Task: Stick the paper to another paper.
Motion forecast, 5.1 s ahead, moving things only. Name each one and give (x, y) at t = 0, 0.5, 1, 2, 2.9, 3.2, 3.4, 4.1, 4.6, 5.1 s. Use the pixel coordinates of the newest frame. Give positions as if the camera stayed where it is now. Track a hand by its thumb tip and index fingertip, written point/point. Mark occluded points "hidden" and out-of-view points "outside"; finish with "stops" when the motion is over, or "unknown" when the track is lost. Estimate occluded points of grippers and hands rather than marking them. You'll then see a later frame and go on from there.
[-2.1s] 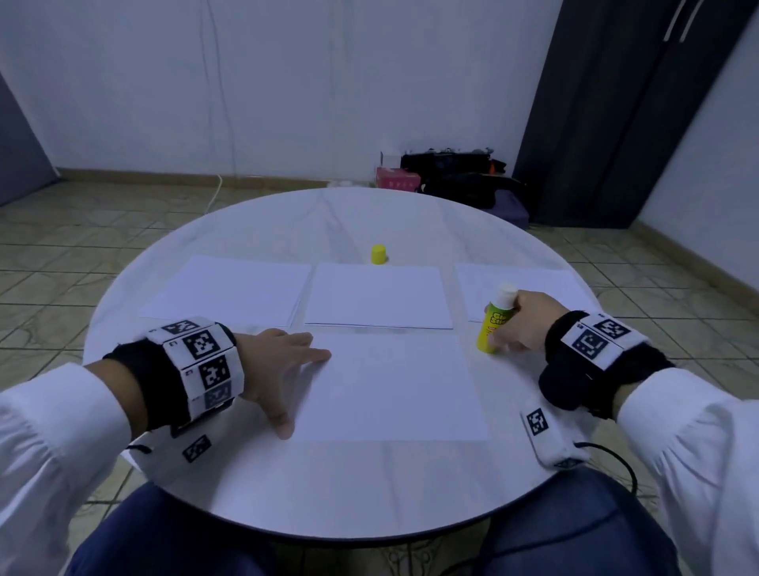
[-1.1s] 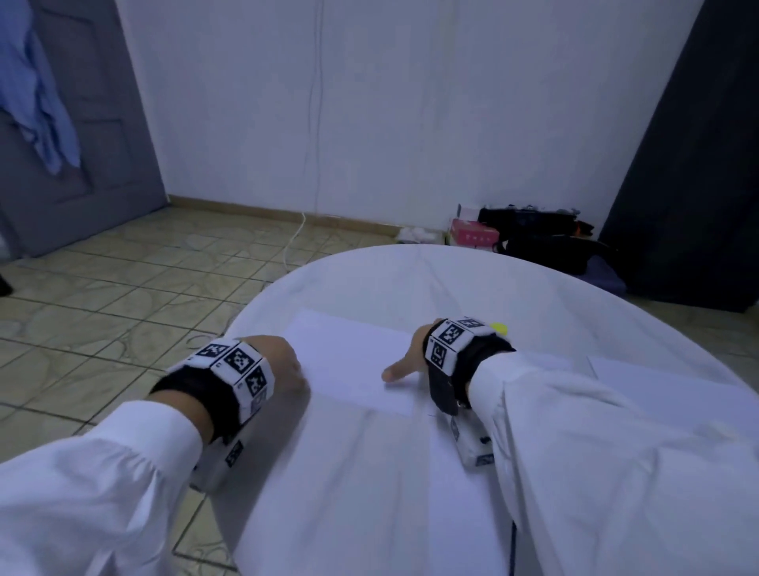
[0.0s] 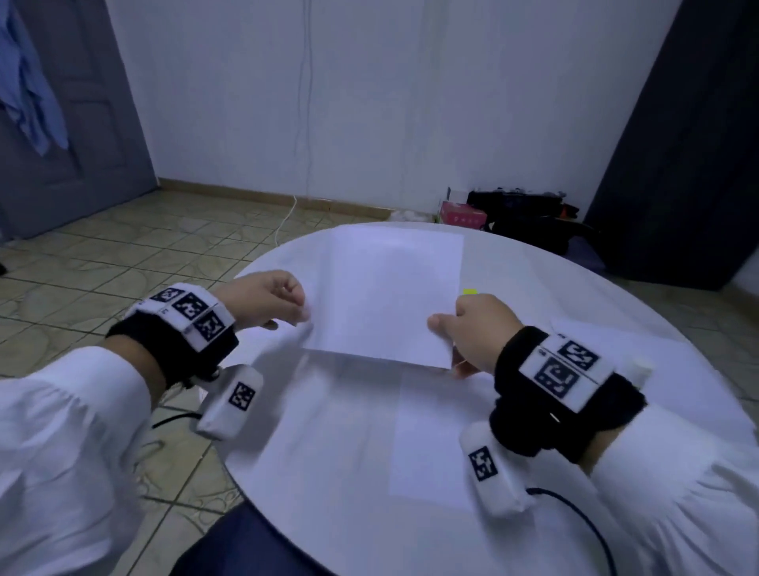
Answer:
white paper sheet: (389, 295) (510, 410) (499, 449) (502, 450) (502, 449) (502, 450) (501, 450) (499, 452) (531, 473) (509, 455)
left hand: (311, 319)/(299, 305) (411, 435)/(419, 423) (417, 462)/(421, 445) (413, 468)/(419, 451) (408, 472)/(418, 455) (410, 472)/(418, 455) (410, 473)/(418, 456) (404, 485)/(420, 402) (584, 516)/(554, 413) (419, 499)/(431, 379)
right hand: (436, 318)/(455, 329) (598, 472)/(594, 454) (588, 495)/(604, 488) (584, 500)/(604, 490) (582, 497)/(582, 467) (584, 501)/(584, 468) (584, 501)/(584, 467) (589, 513)/(561, 436) (580, 515)/(578, 470) (589, 518)/(588, 472)

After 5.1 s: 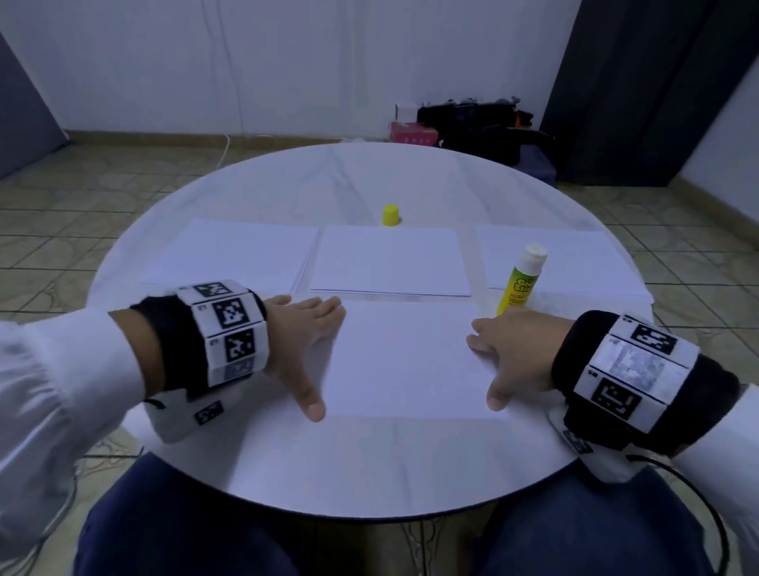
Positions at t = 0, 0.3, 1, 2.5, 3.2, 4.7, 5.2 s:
white paper sheet: (406, 359) (394, 360) (381, 358) (378, 358) (389, 358) (380, 327) (379, 247)
left hand: (324, 413)/(343, 300) (302, 414)/(329, 303) (306, 416)/(329, 303) (306, 417)/(329, 304) (305, 414)/(325, 300) (289, 350)/(323, 331) (300, 260)/(319, 240)
right hand: (486, 403)/(491, 363) (475, 394)/(461, 352) (345, 406)/(322, 330) (305, 400)/(285, 372) (432, 408)/(411, 299) (465, 399)/(465, 353) (442, 271)/(442, 272)

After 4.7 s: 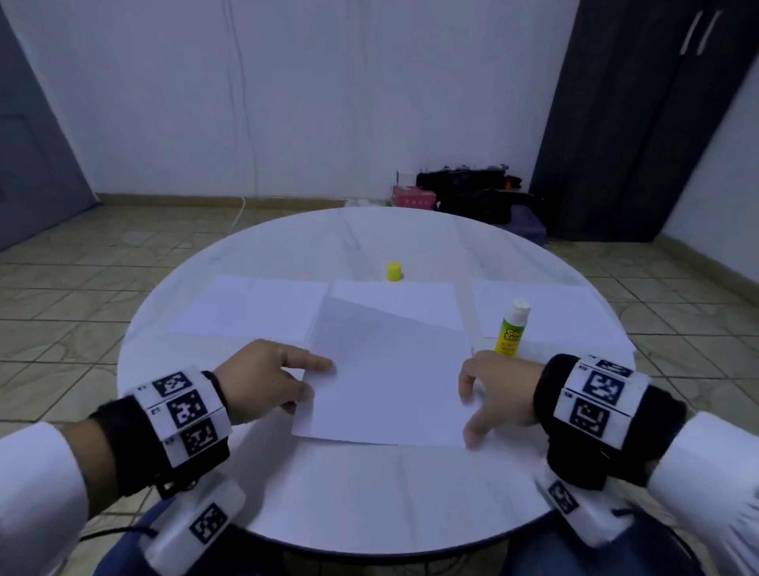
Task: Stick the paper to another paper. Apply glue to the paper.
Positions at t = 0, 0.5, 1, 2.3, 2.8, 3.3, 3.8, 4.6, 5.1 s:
yellow glue stick: (511, 331) (511, 331) (511, 331) (511, 331) (511, 331) (511, 331) (511, 333) (434, 341) (361, 318)
white paper sheet: (385, 373) (383, 298) (392, 306) (382, 306) stops
white paper sheet: (548, 314) (548, 314) (548, 314) (548, 314) (548, 314) (548, 314) (521, 288) (409, 420) (395, 402)
left hand: (304, 393)/(336, 375) (315, 312)/(331, 295) (359, 331)/(341, 308) (470, 305)/(456, 280) (485, 313)/(474, 293) (511, 293)/(488, 238) (478, 272)/(472, 276) (321, 458)/(340, 401) (343, 444)/(335, 409)
right hand: (464, 440)/(463, 396) (441, 322)/(440, 323) (427, 346)/(439, 334) (554, 345)/(557, 339) (544, 334)/(539, 327) (544, 342)/(542, 333) (493, 346)/(490, 323) (422, 358)/(442, 348) (353, 308)/(376, 322)

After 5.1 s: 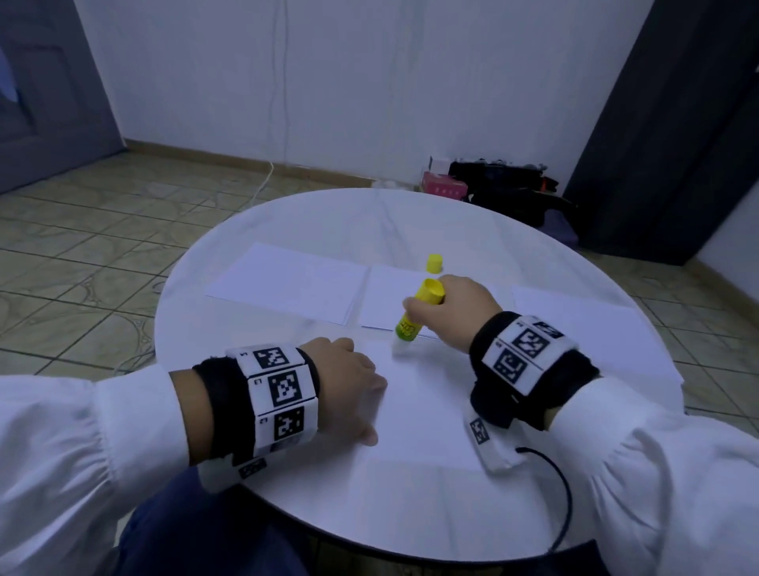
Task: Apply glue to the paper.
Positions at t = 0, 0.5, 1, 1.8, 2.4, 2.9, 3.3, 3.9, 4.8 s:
yellow glue stick: (419, 312) (405, 324) (514, 340) (380, 343) (407, 409) (548, 426) (535, 346) (552, 398) (555, 408)
white paper sheet: (433, 401) (430, 406) (450, 407) (423, 396) (436, 395) (434, 397) (438, 401) (439, 397) (438, 395)
left hand: (380, 437)/(370, 399) (379, 434)/(380, 390) (370, 437)/(378, 372) (369, 455)/(365, 353) (359, 447)/(371, 354) (358, 452)/(374, 358) (356, 455)/(374, 356) (361, 459)/(385, 357) (360, 452)/(404, 364)
right hand: (406, 300)/(428, 318) (395, 311)/(420, 316) (504, 329)/(529, 334) (365, 334)/(391, 336) (392, 401)/(414, 399) (535, 423)/(546, 425) (525, 334)/(551, 343) (541, 392)/(569, 401) (541, 398)/(568, 404)

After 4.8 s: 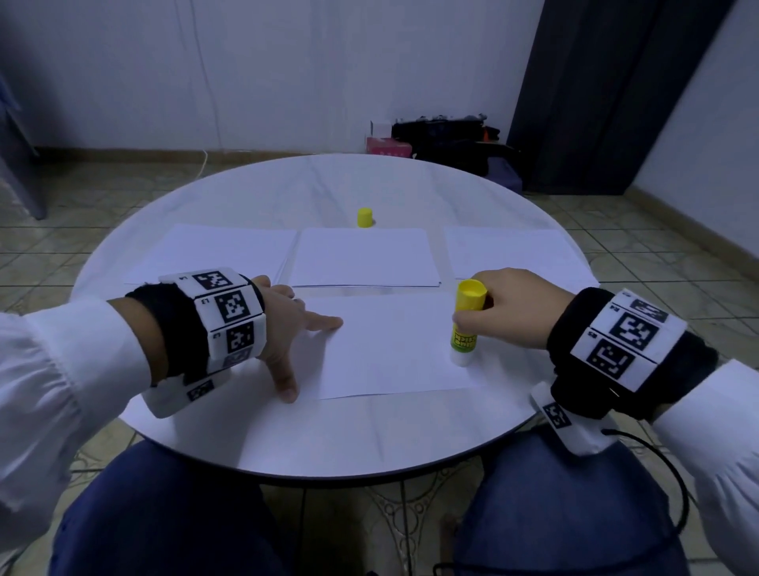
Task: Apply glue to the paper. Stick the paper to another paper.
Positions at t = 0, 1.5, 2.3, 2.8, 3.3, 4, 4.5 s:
yellow glue stick: (467, 322) (481, 266) stops
white paper sheet: (389, 344) (384, 371) (384, 371) (384, 371) (384, 371) (384, 371) hidden
white paper sheet: (216, 253) (216, 253) (214, 257) (212, 255) (211, 216) (371, 296) (377, 339)
left hand: (297, 401)/(338, 315) (291, 378)/(293, 291) (165, 279)/(168, 276) (169, 265)/(156, 275) (161, 268)/(158, 273) (287, 342)/(298, 328) (305, 382)/(313, 366)
right hand: (454, 315)/(478, 316) (441, 317)/(473, 322) (242, 273)/(281, 256) (244, 272)/(274, 252) (244, 246)/(257, 243) (436, 332)/(454, 335) (444, 365)/(473, 351)

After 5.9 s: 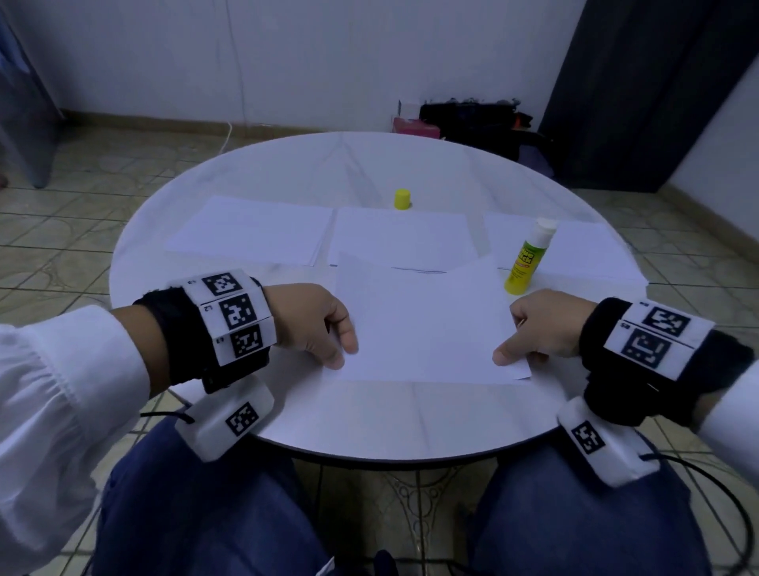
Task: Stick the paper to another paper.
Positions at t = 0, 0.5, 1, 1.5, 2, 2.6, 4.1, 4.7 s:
white paper sheet: (425, 321) (423, 323) (422, 322) (422, 323) (425, 325) (424, 334) (401, 328) (419, 330)
left hand: (345, 361)/(352, 349) (345, 362)/(354, 348) (344, 362)/(353, 348) (344, 361)/(354, 348) (343, 361)/(352, 335) (467, 352)/(437, 294) (335, 382)/(348, 273) (337, 380)/(351, 273)
right hand: (494, 363)/(520, 344) (503, 366)/(520, 343) (500, 365)/(518, 342) (505, 366)/(511, 341) (504, 364)/(515, 321) (498, 364)/(472, 316) (347, 364)/(337, 315) (515, 384)/(476, 290)

